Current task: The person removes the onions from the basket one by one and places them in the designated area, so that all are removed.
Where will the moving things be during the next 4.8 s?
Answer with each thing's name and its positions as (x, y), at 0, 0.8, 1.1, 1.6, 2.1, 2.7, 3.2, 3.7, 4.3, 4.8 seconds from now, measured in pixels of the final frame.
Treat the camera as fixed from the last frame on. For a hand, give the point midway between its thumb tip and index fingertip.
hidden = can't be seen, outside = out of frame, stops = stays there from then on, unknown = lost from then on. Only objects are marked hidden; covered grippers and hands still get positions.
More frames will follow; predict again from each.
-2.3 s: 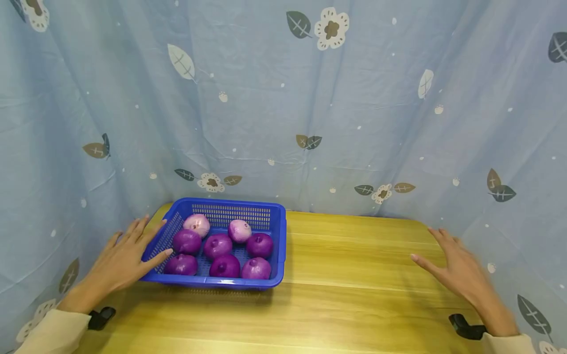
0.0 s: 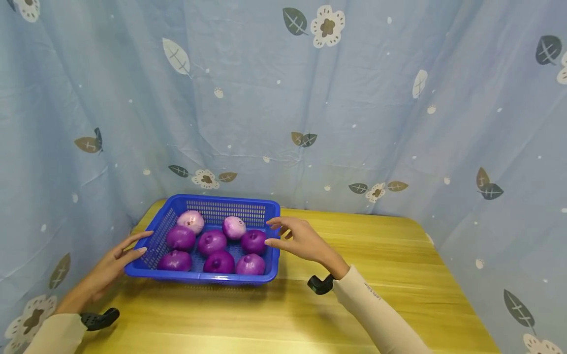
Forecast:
light purple onion: (251, 265) (251, 265) (245, 265) (246, 264) (245, 258) (254, 240) (279, 219) (306, 207) (315, 212) (311, 216)
right hand: (263, 235) (239, 268) (242, 271) (238, 268) (238, 261) (248, 241) (272, 220) (302, 207) (310, 211) (307, 216)

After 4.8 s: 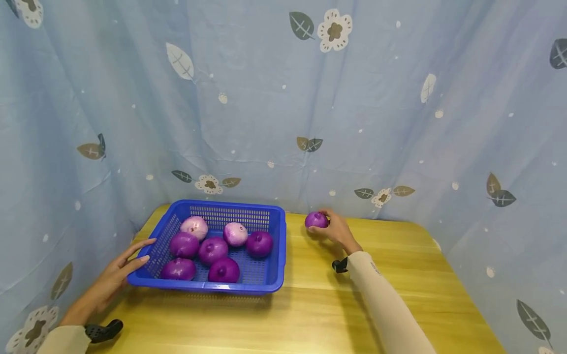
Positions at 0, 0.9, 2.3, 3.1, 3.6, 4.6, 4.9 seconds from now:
right hand: (312, 221) (313, 224) (260, 219) (241, 244) (239, 237) (247, 256) (244, 251)

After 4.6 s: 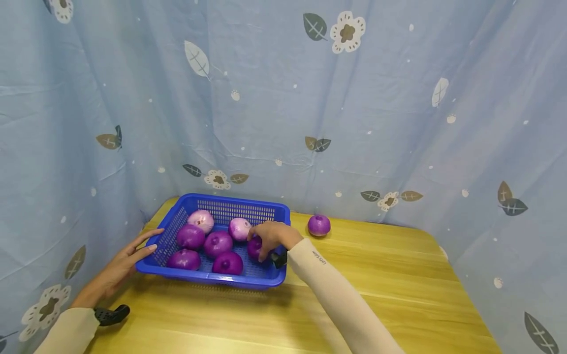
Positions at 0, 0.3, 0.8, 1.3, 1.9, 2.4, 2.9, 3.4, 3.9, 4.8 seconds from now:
dark purple onion: (259, 247) (257, 242) (260, 224) (287, 215) (319, 214) (340, 216) (348, 223) (349, 228) stops
right hand: (251, 251) (248, 246) (253, 226) (278, 215) (312, 213) (333, 215) (343, 220) (345, 224) (345, 226) (337, 205)

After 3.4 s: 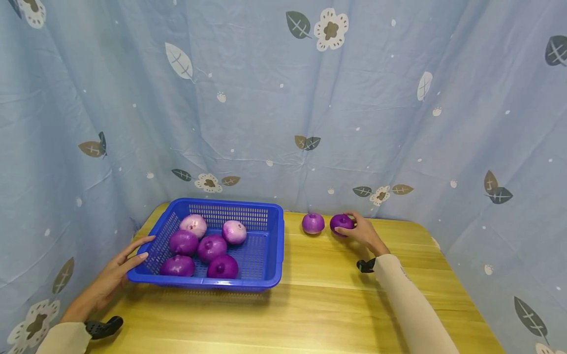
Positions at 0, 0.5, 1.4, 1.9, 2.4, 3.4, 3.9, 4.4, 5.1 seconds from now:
right hand: (338, 221) (338, 223) (329, 203) (296, 194) (257, 199) (225, 225) (225, 235) (231, 234) (237, 234)

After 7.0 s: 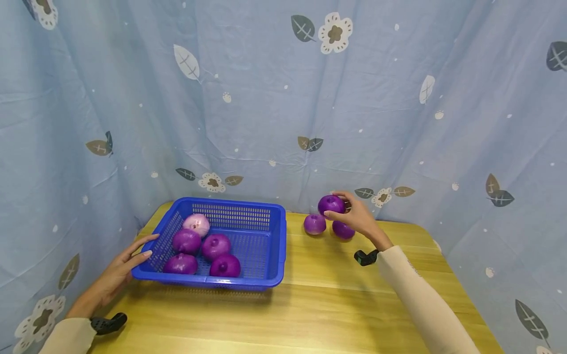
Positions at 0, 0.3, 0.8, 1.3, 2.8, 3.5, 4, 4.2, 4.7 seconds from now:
purple onion with pale underside: (331, 206) (347, 207) (364, 215) (373, 225) (373, 232) stops
right hand: (326, 204) (343, 205) (361, 212) (370, 221) (377, 223) (342, 202) (298, 201) (281, 200) (242, 211)

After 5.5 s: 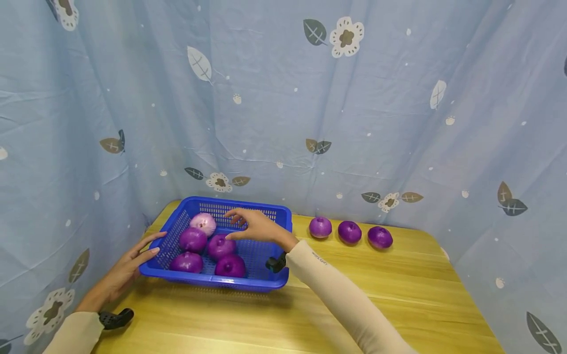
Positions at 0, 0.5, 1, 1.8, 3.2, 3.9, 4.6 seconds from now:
medium purple onion: (221, 247) (221, 247) (223, 245) (220, 245) (260, 218) (296, 214) (317, 223)
right hand: (221, 229) (219, 242) (219, 245) (214, 246) (254, 218) (291, 215) (314, 224)

